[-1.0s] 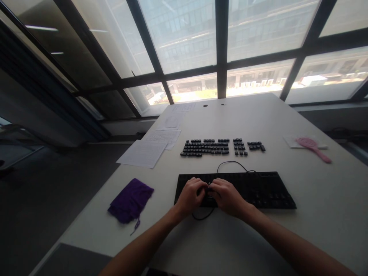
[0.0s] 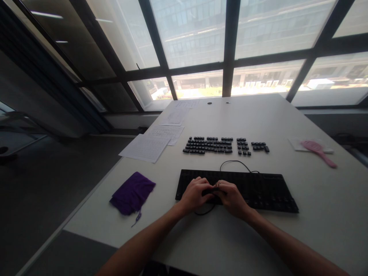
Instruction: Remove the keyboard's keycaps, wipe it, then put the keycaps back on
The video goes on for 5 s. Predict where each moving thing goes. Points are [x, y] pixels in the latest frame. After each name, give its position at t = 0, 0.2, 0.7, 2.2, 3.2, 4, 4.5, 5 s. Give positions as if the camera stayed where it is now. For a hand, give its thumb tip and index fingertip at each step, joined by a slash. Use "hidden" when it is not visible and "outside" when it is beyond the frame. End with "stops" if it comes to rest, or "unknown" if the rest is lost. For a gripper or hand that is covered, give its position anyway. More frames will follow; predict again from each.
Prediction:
black wire keycap puller: [215, 188] [220, 182] [225, 176] [225, 175] [224, 176] [223, 176] [227, 172] [217, 183]
small black keycap: hidden hidden [204, 165] [217, 157] [212, 157] [208, 152] [208, 152] hidden
left hand: [213, 195]/[214, 191] [213, 195]/[214, 192] [203, 160]/[203, 161] [217, 160]/[221, 155] [211, 157]/[215, 151] [208, 154]/[210, 152] [206, 152]/[207, 150] [211, 187]/[215, 187]
right hand: [215, 190]/[213, 194] [218, 184]/[216, 189] [220, 179]/[219, 184] [221, 180]/[221, 185] [220, 181]/[220, 185] [219, 181]/[219, 186] [223, 176]/[221, 181] [218, 188]/[218, 194]

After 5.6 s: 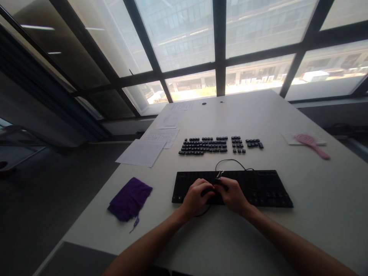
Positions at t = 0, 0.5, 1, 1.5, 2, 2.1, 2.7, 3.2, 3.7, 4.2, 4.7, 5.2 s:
black wire keycap puller: [217, 180] [219, 176] [223, 171] [222, 173] [227, 171] [226, 171] [227, 171] [218, 181] [217, 185] [222, 180] [224, 177] [227, 174]
small black keycap: hidden hidden [209, 163] [206, 154] [202, 158] [201, 155] [203, 154] hidden hidden hidden hidden hidden
left hand: [214, 193]/[215, 190] [211, 191]/[217, 186] [210, 165]/[211, 163] [207, 154]/[208, 154] [203, 160]/[205, 159] [202, 157]/[203, 156] [205, 153]/[207, 153] [214, 183]/[217, 183] [213, 183]/[217, 183] [219, 194]/[220, 189] [216, 188]/[222, 187] [211, 160]/[212, 156]
right hand: [216, 184]/[216, 190] [217, 180]/[218, 186] [219, 175]/[217, 181] [218, 176]/[217, 182] [224, 174]/[223, 180] [223, 174]/[223, 180] [224, 174]/[223, 180] [217, 186]/[218, 192] [217, 190]/[216, 195] [221, 183]/[220, 188] [221, 182]/[220, 186] [223, 177]/[222, 183]

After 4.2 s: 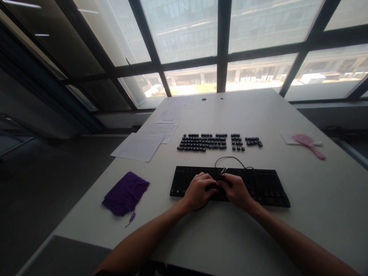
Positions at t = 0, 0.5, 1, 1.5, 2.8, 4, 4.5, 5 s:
black wire keycap puller: [221, 176] [223, 174] [226, 171] [229, 170] [227, 173] [233, 169] [228, 176] [230, 177]
left hand: [218, 190]/[218, 186] [215, 185]/[221, 183] [210, 156]/[211, 153] [208, 151]/[208, 147] [221, 187]/[220, 180] [212, 152]/[212, 151] [222, 178]/[225, 179] [227, 193]/[225, 189]
right hand: [219, 180]/[219, 185] [220, 178]/[219, 182] [222, 174]/[221, 180] [225, 173]/[224, 178] [223, 178]/[223, 182] [228, 171]/[226, 179] [227, 180]/[228, 185] [229, 183]/[230, 189]

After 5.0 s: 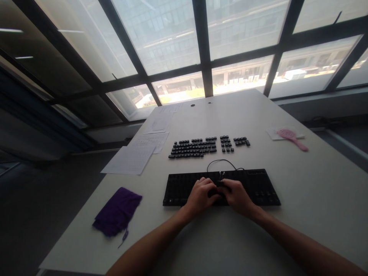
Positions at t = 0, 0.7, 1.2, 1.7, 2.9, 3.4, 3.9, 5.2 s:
black wire keycap puller: [220, 181] [223, 176] [229, 172] [234, 169] [237, 165] stops
left hand: [219, 197]/[217, 193] [217, 192]/[223, 189] [209, 157]/[209, 156] [207, 155]/[207, 151] [228, 194]/[231, 193] [213, 157]/[212, 157] [216, 155]/[216, 154] [211, 154]/[211, 153]
right hand: [220, 187]/[221, 193] [222, 181]/[223, 186] [225, 175]/[224, 182] [230, 171]/[227, 178] [234, 167]/[232, 174] stops

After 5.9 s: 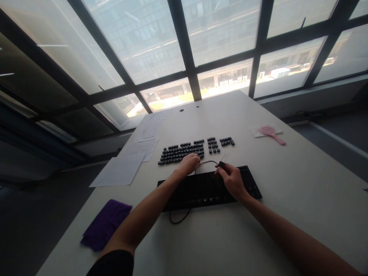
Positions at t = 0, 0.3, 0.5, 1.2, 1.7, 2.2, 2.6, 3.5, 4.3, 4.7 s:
black wire keycap puller: [221, 165] [224, 162] [221, 163] [220, 176] [218, 191] [217, 192] [218, 192] [217, 192] [215, 183] [243, 168]
left hand: [198, 162]/[199, 166] [197, 165]/[198, 168] [195, 165]/[197, 167] [211, 181]/[210, 182] [210, 194]/[209, 196] [208, 194]/[210, 196] [209, 195]/[210, 195] [207, 195]/[209, 197] [206, 190]/[210, 184] [225, 189]/[228, 189]
right hand: [218, 167]/[215, 168] [219, 164]/[218, 167] [217, 166]/[217, 167] [219, 177]/[217, 179] [220, 191]/[220, 193] [223, 191]/[222, 194] [223, 192]/[222, 195] [223, 193]/[222, 195] [218, 188]/[218, 186] [235, 172]/[231, 173]

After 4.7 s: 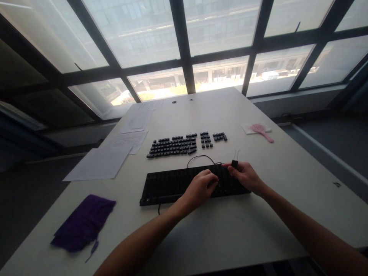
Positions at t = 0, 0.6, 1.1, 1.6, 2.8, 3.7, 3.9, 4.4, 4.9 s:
black wire keycap puller: [235, 163] [226, 170] [224, 180] [230, 177] [236, 165] [233, 172] [230, 176] [234, 176] [241, 170]
left hand: [217, 184]/[219, 183] [213, 181]/[217, 181] [222, 191]/[220, 184] [219, 185]/[221, 180] [206, 152]/[206, 150] [225, 177]/[230, 178] [224, 180]/[229, 180] [232, 188]/[230, 183] [232, 187]/[230, 184]
right hand: [227, 167]/[222, 168] [219, 175]/[220, 179] [220, 183]/[222, 188] [220, 179]/[221, 183] [229, 164]/[227, 172] [230, 177]/[231, 182] [230, 180]/[231, 186] [232, 180]/[232, 186] [235, 173]/[234, 176]

